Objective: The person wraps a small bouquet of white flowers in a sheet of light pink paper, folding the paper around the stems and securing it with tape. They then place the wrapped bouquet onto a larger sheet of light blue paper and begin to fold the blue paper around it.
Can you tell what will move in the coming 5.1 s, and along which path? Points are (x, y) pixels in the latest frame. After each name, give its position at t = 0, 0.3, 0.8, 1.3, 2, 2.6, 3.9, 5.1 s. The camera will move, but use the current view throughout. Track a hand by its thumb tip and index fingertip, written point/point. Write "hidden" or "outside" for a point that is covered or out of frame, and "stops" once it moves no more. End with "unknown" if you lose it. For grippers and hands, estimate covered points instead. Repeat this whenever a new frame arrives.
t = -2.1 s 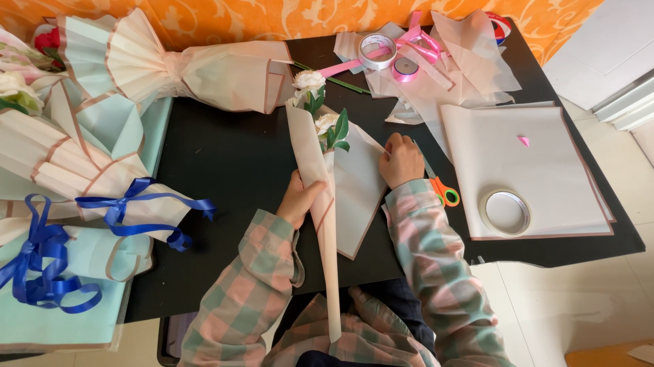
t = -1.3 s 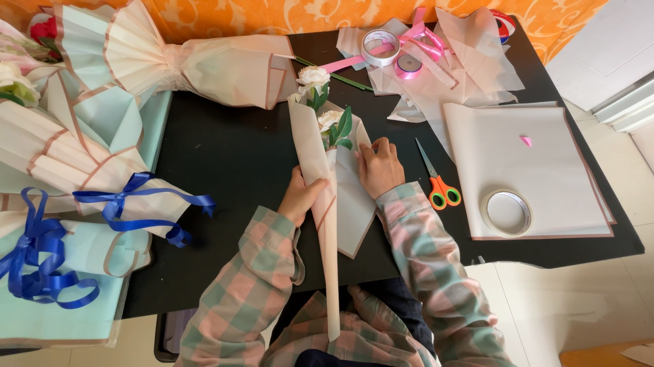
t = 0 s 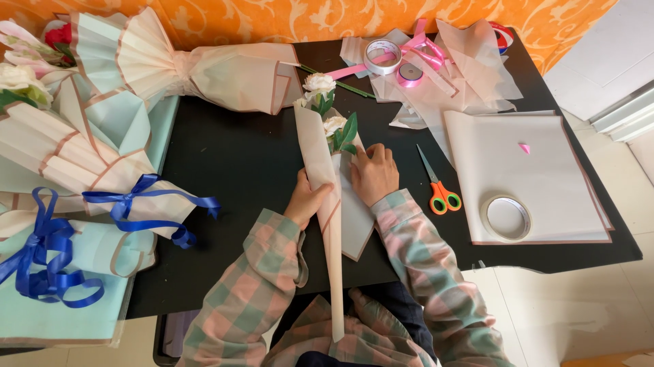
white flower bouquet in a narrow paper cone: (330, 180) (330, 181) (332, 170) (334, 167) (332, 180) stops
left hand: (332, 187)/(314, 168) (331, 185)/(314, 165) (329, 182)/(315, 156) (335, 189)/(312, 151) (334, 186)/(315, 161) (331, 186)/(309, 165) stops
right hand: (354, 167)/(359, 149) (356, 171)/(365, 145) (379, 151)/(377, 136) (377, 154)/(375, 129) (384, 150)/(386, 135) (407, 153)/(409, 143) (391, 157)/(389, 145) (375, 160)/(379, 152)

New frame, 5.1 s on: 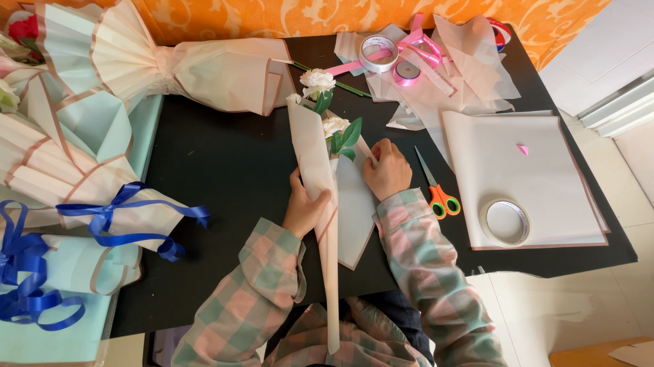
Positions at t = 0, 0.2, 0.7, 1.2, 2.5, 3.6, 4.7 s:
white flower bouquet in a narrow paper cone: (327, 183) (328, 184) (327, 183) (328, 184) (329, 180) (328, 180) (328, 164)
light pink wrapping paper sheet: (343, 189) (343, 189) (342, 188) (343, 189) (343, 179) (342, 171) (317, 167)
left hand: (329, 193)/(302, 167) (329, 192)/(302, 166) (329, 192)/(302, 166) (327, 193)/(302, 159) (334, 199)/(323, 169) (334, 197)/(338, 176) (381, 155)/(377, 123)
right hand: (371, 163)/(375, 154) (371, 163)/(365, 151) (358, 165)/(360, 150) (367, 166)/(372, 148) (391, 142)/(396, 130) (410, 144)/(408, 139) (405, 150)/(397, 142)

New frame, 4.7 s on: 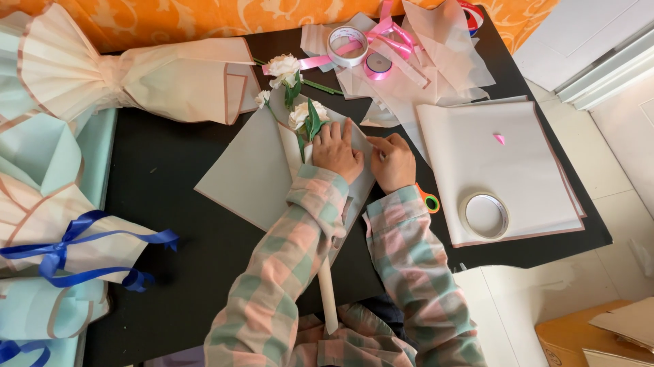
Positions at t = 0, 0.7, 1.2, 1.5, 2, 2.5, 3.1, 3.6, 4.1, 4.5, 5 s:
left hand: (355, 154)/(348, 120) (359, 150)/(354, 126) (360, 155)/(352, 135) (358, 154)/(351, 135) (354, 153)/(351, 133) (353, 158)/(347, 133) (343, 154)/(337, 134) (344, 156)/(336, 135) (345, 158)/(341, 146) (352, 153)/(353, 154) (348, 149)/(341, 149)
right hand: (379, 147)/(370, 139) (369, 155)/(361, 149) (373, 154)/(370, 145) (363, 162)/(359, 149) (360, 164)/(354, 148) (361, 159)/(361, 148) (345, 177)/(344, 150) (356, 163)/(359, 151) (362, 154)/(358, 153) (355, 154)/(354, 152) (348, 162)/(349, 154)

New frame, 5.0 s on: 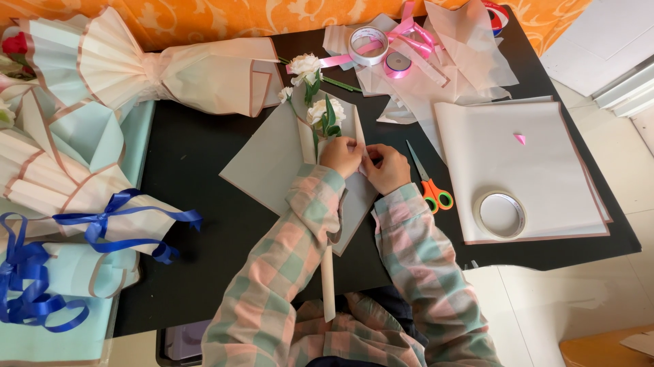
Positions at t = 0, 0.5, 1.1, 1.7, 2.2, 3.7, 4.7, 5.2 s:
white flower bouquet in a narrow paper cone: (314, 162) (314, 162) (314, 162) (314, 162) (314, 162) (324, 172) stops
left hand: (364, 145)/(359, 145) (363, 152)/(355, 148) (361, 140)/(356, 149) (356, 150)/(351, 154) (349, 166)/(347, 173) (327, 171)/(304, 150) (330, 165)/(319, 168) (321, 160)/(323, 170)
right hand: (364, 157)/(365, 150) (369, 160)/(369, 147) (362, 156)/(360, 145) (354, 161)/(361, 143) (352, 162)/(357, 146) (344, 169)/(352, 145) (334, 170)/(346, 145) (328, 173)/(346, 145)

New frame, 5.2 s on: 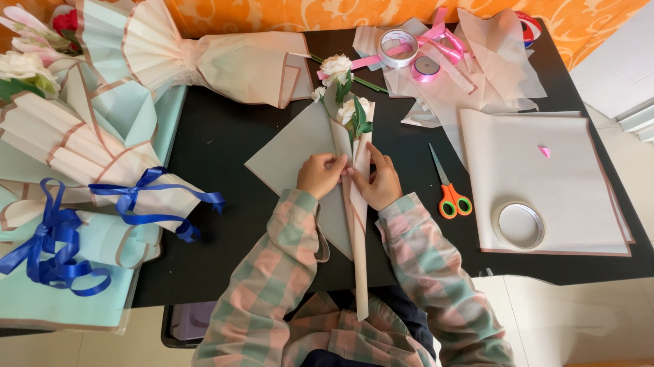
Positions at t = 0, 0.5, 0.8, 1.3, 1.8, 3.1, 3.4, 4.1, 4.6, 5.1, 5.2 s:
left hand: (344, 156)/(344, 167) (289, 161)/(278, 152) (273, 167)/(255, 158) (273, 167)/(256, 166) (276, 168)/(250, 165) (277, 165)/(265, 154) (287, 167)/(285, 155) (294, 163)/(284, 148) (266, 127)/(265, 142) (265, 166)/(261, 157) (277, 166)/(269, 160)

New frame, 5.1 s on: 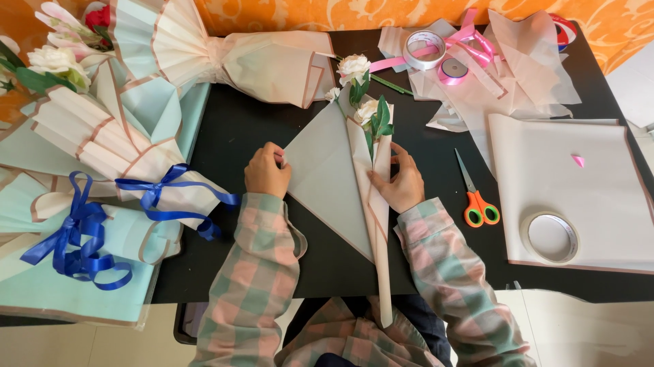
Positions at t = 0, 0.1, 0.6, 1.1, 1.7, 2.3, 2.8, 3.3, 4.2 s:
left hand: (284, 167)/(281, 158) (296, 167)/(289, 161) (287, 168)/(276, 160) (297, 172)/(297, 163) (300, 168)/(293, 156) (320, 167)/(318, 157) (316, 164)/(306, 149) (329, 164)/(328, 150) (324, 163)/(323, 146)

